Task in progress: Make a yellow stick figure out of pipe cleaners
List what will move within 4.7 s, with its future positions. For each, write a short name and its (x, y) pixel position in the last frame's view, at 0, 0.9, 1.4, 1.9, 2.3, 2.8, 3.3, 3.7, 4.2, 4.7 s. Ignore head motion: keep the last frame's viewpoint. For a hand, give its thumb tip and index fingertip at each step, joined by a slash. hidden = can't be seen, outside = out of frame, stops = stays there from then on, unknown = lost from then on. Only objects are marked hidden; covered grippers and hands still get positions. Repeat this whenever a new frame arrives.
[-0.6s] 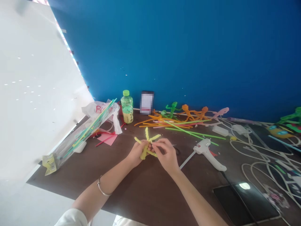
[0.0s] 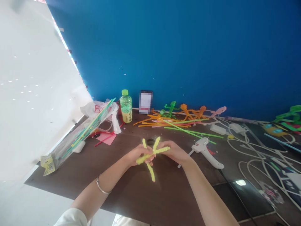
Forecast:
yellow pipe cleaner stick figure: (149, 156) (148, 151) (147, 147) (148, 146) (148, 147) (148, 145) (148, 143) (148, 147) (148, 150) (148, 150)
left hand: (153, 153)/(154, 157) (154, 145)/(152, 149) (151, 144)/(151, 146) (149, 141)/(150, 143) (149, 142)/(152, 144) (150, 141)/(149, 142) (149, 141)/(149, 142) (150, 141)/(152, 145) stops
right hand: (159, 151)/(158, 151) (156, 143)/(154, 144) (153, 147)/(149, 145) (151, 143)/(151, 145) (153, 144)/(152, 145) (154, 144)/(154, 148) (150, 142)/(150, 145) (153, 143)/(153, 146) (153, 144)/(151, 145) (156, 146)/(155, 149)

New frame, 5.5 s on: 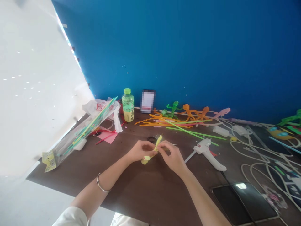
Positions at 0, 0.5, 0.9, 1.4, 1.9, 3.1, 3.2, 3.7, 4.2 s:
yellow pipe cleaner stick figure: (152, 153) (152, 155) (152, 158) (151, 163) (153, 149) (149, 150) (149, 150) (150, 154) (152, 149)
left hand: (157, 153)/(157, 150) (156, 151)/(157, 147) (156, 156)/(159, 151) (156, 160)/(160, 157) (150, 142)/(156, 147) (152, 151)/(152, 151) (152, 151)/(152, 151) (153, 152)/(152, 153) (153, 148)/(153, 148)
right hand: (158, 147)/(158, 150) (157, 146)/(158, 148) (159, 153)/(158, 154) (160, 161)/(159, 162) (157, 148)/(156, 150) (155, 152)/(152, 150) (155, 151)/(152, 148) (155, 151)/(153, 150) (160, 147)/(156, 148)

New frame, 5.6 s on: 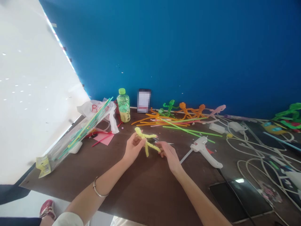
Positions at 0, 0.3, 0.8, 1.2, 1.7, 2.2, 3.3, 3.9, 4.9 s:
yellow pipe cleaner stick figure: (144, 140) (148, 140) (152, 141) (155, 143) (152, 141) (151, 147) (155, 147) (157, 147) (151, 150)
left hand: (146, 140)/(143, 133) (149, 144)/(139, 127) (154, 153)/(142, 129) (153, 153)/(145, 130) (149, 145)/(134, 128) (149, 145)/(150, 140) (140, 140)/(146, 139) (143, 140)/(144, 142) (153, 149)/(153, 147)
right hand: (160, 142)/(155, 145) (152, 148)/(151, 147) (153, 146)/(153, 146) (155, 145)/(155, 152) (160, 143)/(157, 143) (156, 148)/(155, 145) (159, 146)/(157, 145) (161, 146)/(159, 144) (168, 146)/(161, 151)

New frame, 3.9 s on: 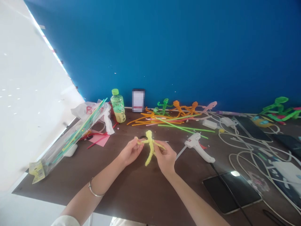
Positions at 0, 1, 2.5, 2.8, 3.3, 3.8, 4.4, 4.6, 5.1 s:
yellow pipe cleaner stick figure: (151, 145) (145, 149) (139, 138) (139, 138) (134, 134) (136, 137) (137, 138) (137, 138) (147, 145)
left hand: (138, 139)/(139, 142) (147, 148)/(148, 146) (141, 140)/(141, 136) (141, 140)/(140, 136) (137, 136)/(137, 133) (141, 140)/(138, 137) (142, 142)/(139, 138) (142, 141)/(140, 138) (148, 150)/(150, 149)
right hand: (155, 144)/(154, 142) (161, 144)/(155, 149) (148, 148)/(147, 145) (150, 148)/(148, 147) (149, 147)/(147, 141) (141, 151)/(141, 150) (142, 152)/(144, 151) (141, 151)/(143, 151) (162, 139)/(158, 136)

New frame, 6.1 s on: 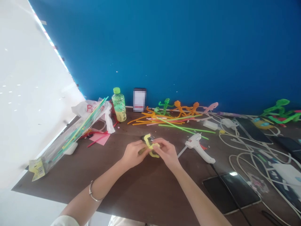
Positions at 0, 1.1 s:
yellow pipe cleaner stick figure: (150, 146) (137, 139)
left hand: (149, 150)/(148, 151) (78, 150)/(80, 146)
right hand: (154, 145)/(153, 144) (145, 156)/(139, 153)

